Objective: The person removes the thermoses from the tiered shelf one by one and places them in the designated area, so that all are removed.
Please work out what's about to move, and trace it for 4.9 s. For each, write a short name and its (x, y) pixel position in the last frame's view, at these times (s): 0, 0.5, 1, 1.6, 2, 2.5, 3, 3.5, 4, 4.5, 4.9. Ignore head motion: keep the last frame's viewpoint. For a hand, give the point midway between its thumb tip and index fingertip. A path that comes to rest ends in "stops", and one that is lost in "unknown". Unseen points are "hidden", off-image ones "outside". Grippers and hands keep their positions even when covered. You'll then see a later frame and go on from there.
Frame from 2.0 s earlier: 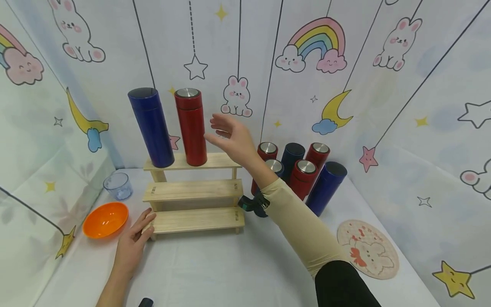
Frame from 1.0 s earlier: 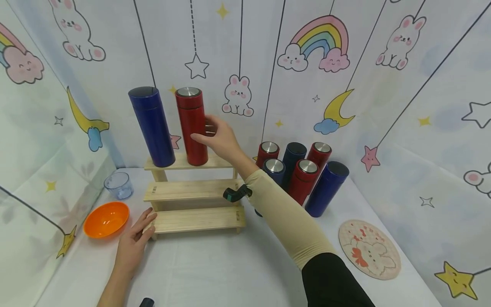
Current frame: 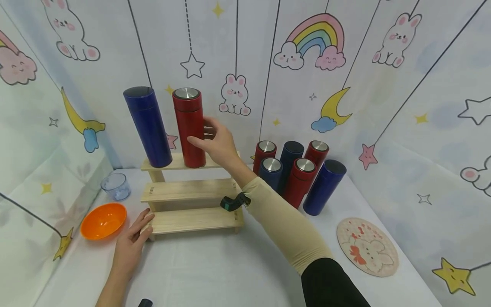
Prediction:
red thermos with silver lid: (190, 127) (194, 132) (207, 145) (228, 169) (241, 178) (255, 188) (265, 197) (273, 205) (273, 210) stops
right hand: (194, 126) (198, 132) (210, 145) (231, 170) (246, 179) (258, 189) (269, 200) (277, 206) (276, 211) stops

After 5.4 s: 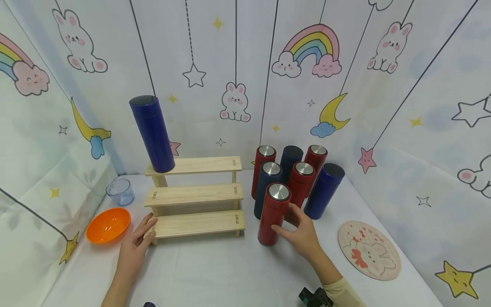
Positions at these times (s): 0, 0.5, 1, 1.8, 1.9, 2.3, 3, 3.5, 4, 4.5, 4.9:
right hand: (278, 216) (278, 216) (278, 217) (279, 217) (278, 216) (279, 216) (292, 197) (292, 174) (279, 145) (256, 129) (244, 123)

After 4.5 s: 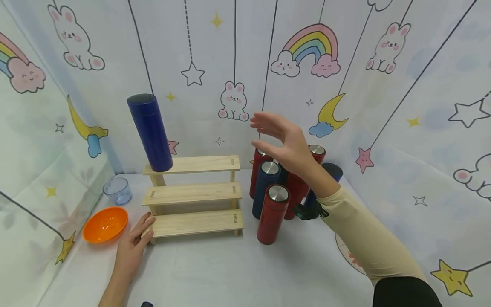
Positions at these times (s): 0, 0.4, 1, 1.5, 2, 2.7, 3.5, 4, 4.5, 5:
right hand: (255, 129) (243, 122) (218, 112) (207, 113) (210, 114) (204, 111) (180, 117) (171, 119) (160, 124) (151, 130)

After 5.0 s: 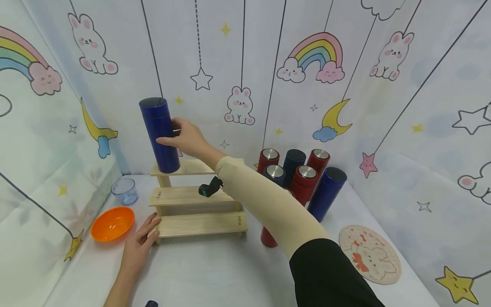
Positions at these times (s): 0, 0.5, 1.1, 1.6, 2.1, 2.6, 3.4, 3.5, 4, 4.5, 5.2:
blue thermos with dark lid: (161, 135) (161, 135) (162, 136) (166, 135) (169, 137) (171, 146) (189, 164) (191, 167) (208, 177) (224, 187) (237, 200)
right hand: (161, 132) (162, 131) (163, 131) (167, 132) (171, 133) (173, 144) (190, 162) (193, 165) (211, 175) (227, 185) (240, 197)

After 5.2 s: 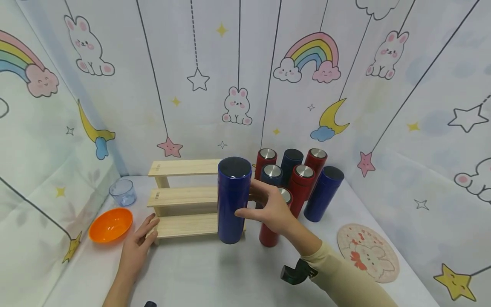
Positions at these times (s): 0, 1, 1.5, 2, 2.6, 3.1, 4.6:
blue thermos with dark lid: (232, 200) (257, 222) (275, 225) (293, 223) (312, 214) (310, 215) (308, 220)
right hand: (236, 196) (262, 220) (280, 222) (300, 219) (320, 209) (318, 212) (316, 216)

